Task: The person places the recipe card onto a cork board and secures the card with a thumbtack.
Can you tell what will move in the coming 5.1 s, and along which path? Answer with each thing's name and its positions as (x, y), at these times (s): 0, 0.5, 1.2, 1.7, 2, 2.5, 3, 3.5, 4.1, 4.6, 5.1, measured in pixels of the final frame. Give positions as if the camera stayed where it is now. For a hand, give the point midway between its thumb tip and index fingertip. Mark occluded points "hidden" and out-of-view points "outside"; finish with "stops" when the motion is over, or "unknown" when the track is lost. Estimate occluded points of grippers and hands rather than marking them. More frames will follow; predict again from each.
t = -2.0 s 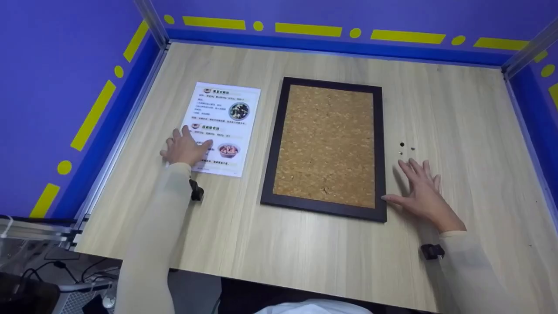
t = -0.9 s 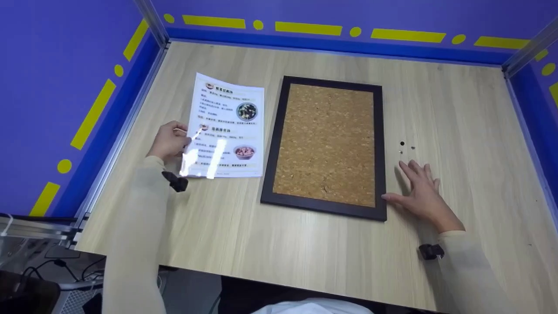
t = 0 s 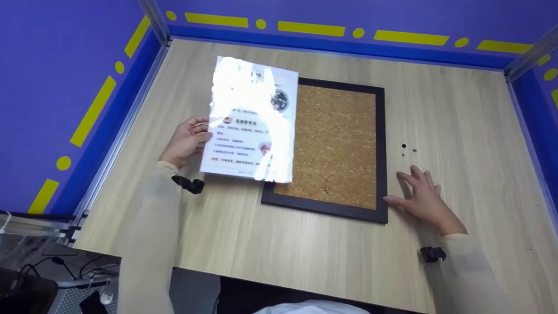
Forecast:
laminated recipe card: (251, 120) (295, 126) (331, 137) stops
left hand: (217, 131) (260, 136) (298, 141) (298, 143) (297, 143) (300, 144) (298, 145) (312, 156) (311, 160) (311, 160) unknown
right hand: (394, 190) (394, 183) (395, 182) (409, 161) (407, 156) (407, 158) (406, 158) (405, 158) (411, 161) (412, 164) (407, 166)

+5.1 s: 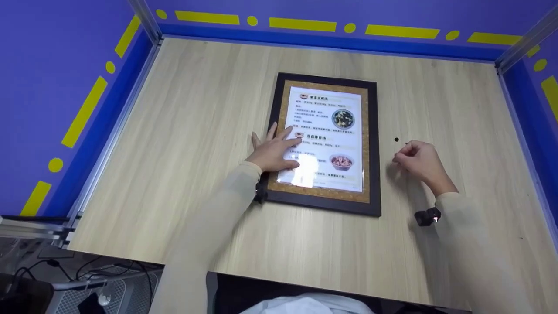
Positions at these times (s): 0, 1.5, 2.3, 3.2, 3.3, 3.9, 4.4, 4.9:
metal thumbtack: (395, 156) (365, 169) (355, 177) (355, 180) stops
right hand: (400, 160) (368, 171) (357, 182) (357, 184) (357, 184) (361, 182) (356, 184) (356, 184)

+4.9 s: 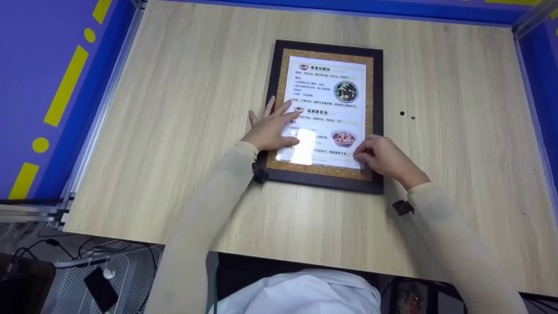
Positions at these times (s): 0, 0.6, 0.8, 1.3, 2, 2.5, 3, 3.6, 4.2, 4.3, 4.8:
right hand: (358, 161) (357, 161) (357, 161) (356, 162) (359, 160) (361, 161) (358, 162) (361, 154) (417, 118) (416, 120) (417, 123)

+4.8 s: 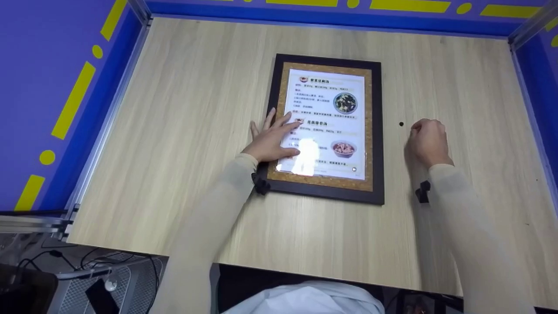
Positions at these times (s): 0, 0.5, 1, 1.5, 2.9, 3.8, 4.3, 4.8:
metal thumbtack: (412, 130) (413, 133) (414, 136) (409, 133) (284, 165) (283, 163) hidden hidden
right hand: (416, 133) (417, 137) (418, 141) (412, 137) (288, 169) (287, 167) stops

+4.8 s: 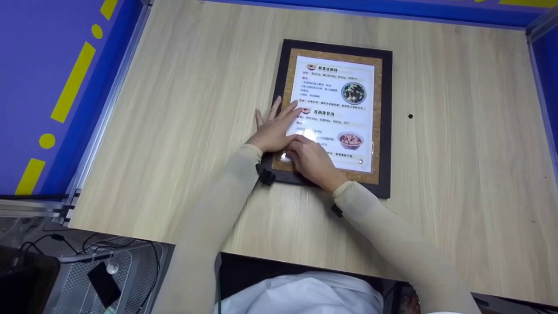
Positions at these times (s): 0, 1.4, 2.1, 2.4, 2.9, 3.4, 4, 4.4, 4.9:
right hand: (290, 155) (289, 165) (288, 167) (298, 161) (341, 154) (371, 137) (416, 123) (416, 118) (416, 119)

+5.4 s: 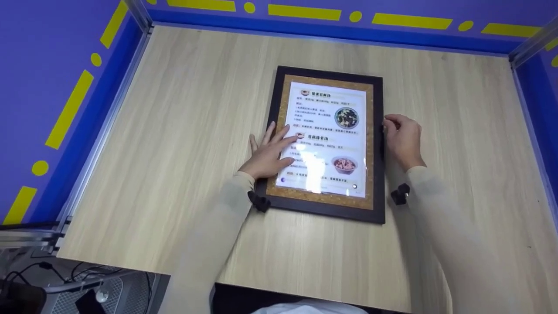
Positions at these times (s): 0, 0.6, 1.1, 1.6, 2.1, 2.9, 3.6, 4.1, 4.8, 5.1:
dark round thumbtack: (385, 120) (365, 100) (357, 93) stops
right hand: (387, 123) (368, 105) (361, 98) stops

